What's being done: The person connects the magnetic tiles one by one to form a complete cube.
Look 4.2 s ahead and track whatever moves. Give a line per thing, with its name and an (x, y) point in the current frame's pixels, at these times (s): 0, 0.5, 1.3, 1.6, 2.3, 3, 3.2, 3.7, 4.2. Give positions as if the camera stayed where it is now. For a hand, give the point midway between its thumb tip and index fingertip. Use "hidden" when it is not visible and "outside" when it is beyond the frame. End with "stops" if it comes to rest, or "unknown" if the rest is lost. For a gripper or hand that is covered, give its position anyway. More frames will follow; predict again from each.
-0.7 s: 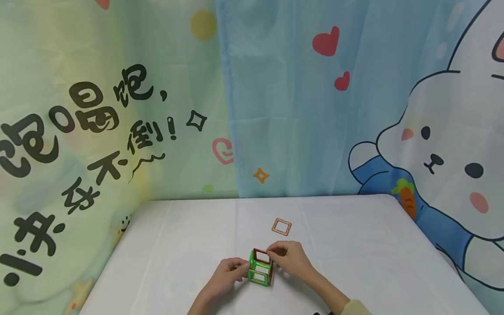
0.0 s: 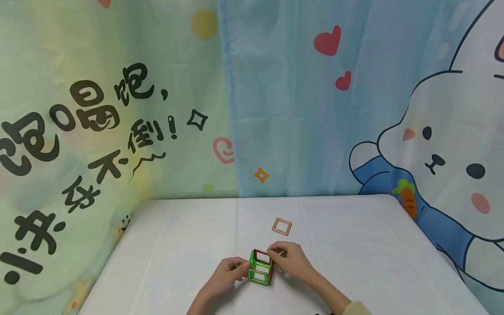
green magnetic tile cube assembly: (260, 270) (260, 270) (263, 270) (263, 269) (264, 270) (265, 270) (264, 269) (265, 269) (270, 267)
left hand: (266, 257) (268, 256) (275, 260) (275, 260) (274, 260) (274, 260) (275, 260) (274, 260) (279, 257)
right hand: (282, 245) (285, 251) (284, 257) (285, 256) (302, 220) (301, 223) stops

